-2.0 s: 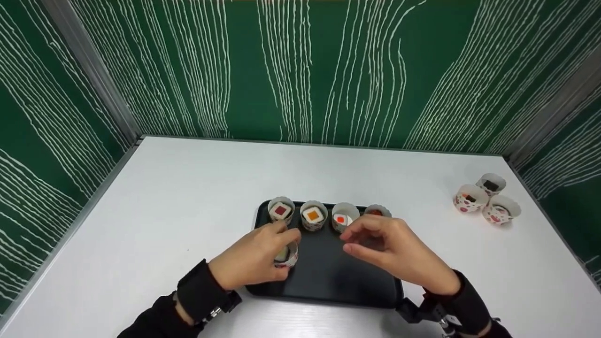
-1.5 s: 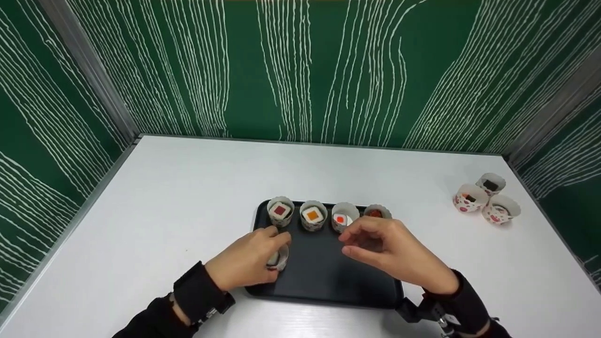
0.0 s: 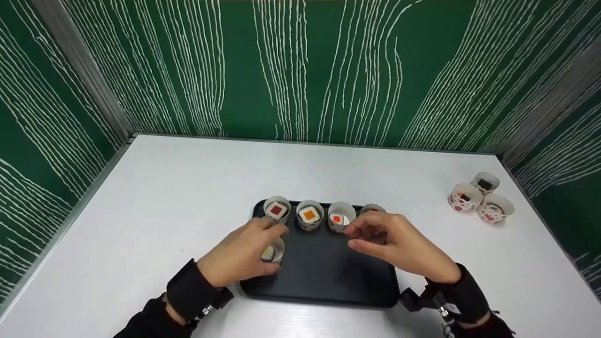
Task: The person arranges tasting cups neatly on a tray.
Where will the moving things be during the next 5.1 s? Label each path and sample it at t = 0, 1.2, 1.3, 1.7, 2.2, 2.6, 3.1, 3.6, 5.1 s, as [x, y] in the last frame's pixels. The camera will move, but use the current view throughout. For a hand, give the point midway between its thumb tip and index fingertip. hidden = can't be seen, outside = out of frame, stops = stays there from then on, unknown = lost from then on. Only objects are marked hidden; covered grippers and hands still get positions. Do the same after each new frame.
paper cup with round pink-centered sushi: [496, 208] [496, 208] [496, 208] [494, 207] [495, 207] [509, 207] [506, 204] [486, 194] [392, 205]
left hand: [296, 248] [303, 223] [303, 223] [305, 226] [302, 224] [303, 224] [306, 226] [307, 224] [333, 217]
right hand: [361, 238] [509, 198] [512, 199] [512, 205] [513, 205] [529, 203] [521, 199] [496, 193] [407, 204]

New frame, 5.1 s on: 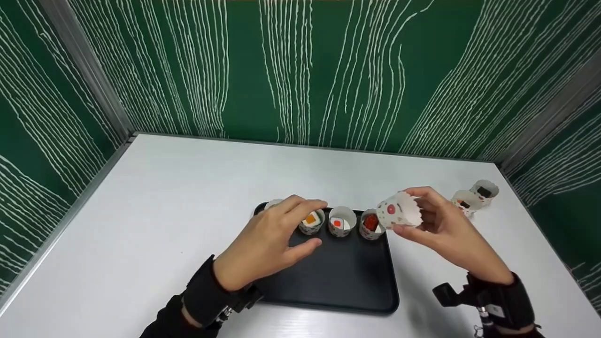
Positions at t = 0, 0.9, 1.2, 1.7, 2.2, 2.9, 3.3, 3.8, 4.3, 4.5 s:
paper cup with round pink-centered sushi: [399, 212] [349, 242] [345, 241] [336, 241] [330, 243] [327, 249] [326, 252] [320, 250] [316, 256] [316, 258]
left hand: [336, 222] [350, 239] [347, 237] [348, 238] [351, 240] [352, 248] [353, 251] [344, 248] [335, 256] [334, 259]
right hand: [408, 211] [360, 238] [360, 237] [362, 248] [358, 248] [357, 251] [357, 257] [365, 257] [374, 253] [375, 253]

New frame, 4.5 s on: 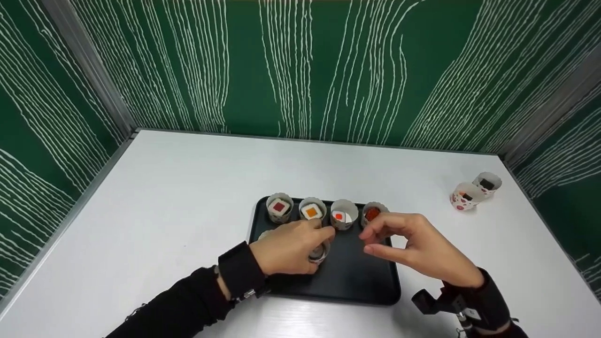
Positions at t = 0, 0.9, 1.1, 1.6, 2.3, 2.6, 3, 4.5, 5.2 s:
paper cup with orange nori-banded sushi: [466, 196] [466, 196] [466, 196] [466, 196] [466, 196] [465, 196] [466, 193] [447, 197] [425, 193]
left hand: [335, 252] [333, 250] [337, 249] [345, 235] [334, 220] [328, 216] [327, 213] [302, 193] [303, 194]
right hand: [376, 244] [379, 242] [381, 240] [403, 215] [479, 186] [485, 187] [481, 186] [464, 187] [439, 187]

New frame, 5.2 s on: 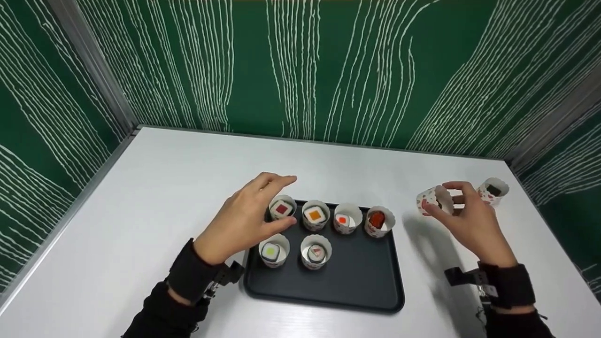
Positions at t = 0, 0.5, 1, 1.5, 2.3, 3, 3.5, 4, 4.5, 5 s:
paper cup with orange nori-banded sushi: [434, 202] [422, 202] [409, 207] [390, 217] [369, 228] [357, 229] [352, 233] [354, 241] [360, 251] [356, 258]
left hand: [307, 198] [321, 203] [347, 206] [366, 215] [376, 226] [368, 227] [374, 232] [374, 241] [378, 253] [372, 259]
right hand: [445, 193] [435, 194] [420, 200] [402, 209] [380, 224] [377, 228] [379, 236] [399, 228] [421, 220] [422, 219]

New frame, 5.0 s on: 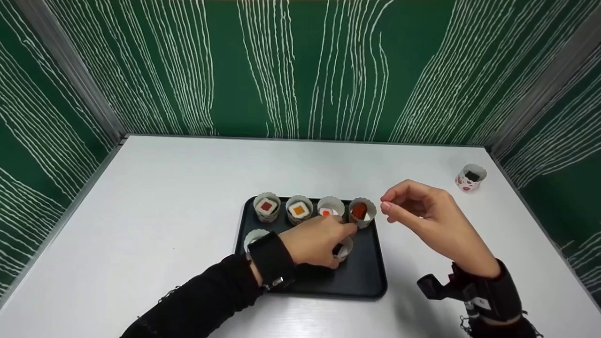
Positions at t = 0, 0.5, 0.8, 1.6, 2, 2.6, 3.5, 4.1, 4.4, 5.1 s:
paper cup with dark nori sushi: [470, 177] [470, 177] [470, 177] [470, 177] [470, 177] [468, 176] [463, 176] [461, 179] [457, 180] [448, 179]
left hand: [354, 248] [349, 250] [351, 249] [338, 211] [299, 204] [285, 201] [282, 199] [284, 201] [285, 203] [291, 199]
right hand: [394, 205] [395, 203] [397, 200] [450, 169] [480, 162] [485, 182] [477, 175] [477, 176] [473, 176] [460, 176]

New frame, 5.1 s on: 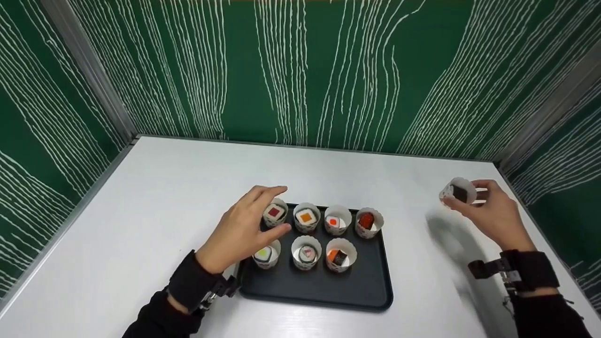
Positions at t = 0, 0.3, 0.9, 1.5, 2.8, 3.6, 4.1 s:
paper cup with dark nori sushi: [458, 193] [443, 196] [421, 204] [387, 219] [360, 246] [374, 255] [376, 262]
left hand: [301, 206] [307, 205] [323, 205] [345, 214] [384, 248] [391, 262] [390, 267]
right hand: [469, 190] [456, 193] [432, 202] [394, 218] [386, 250] [418, 271] [424, 278]

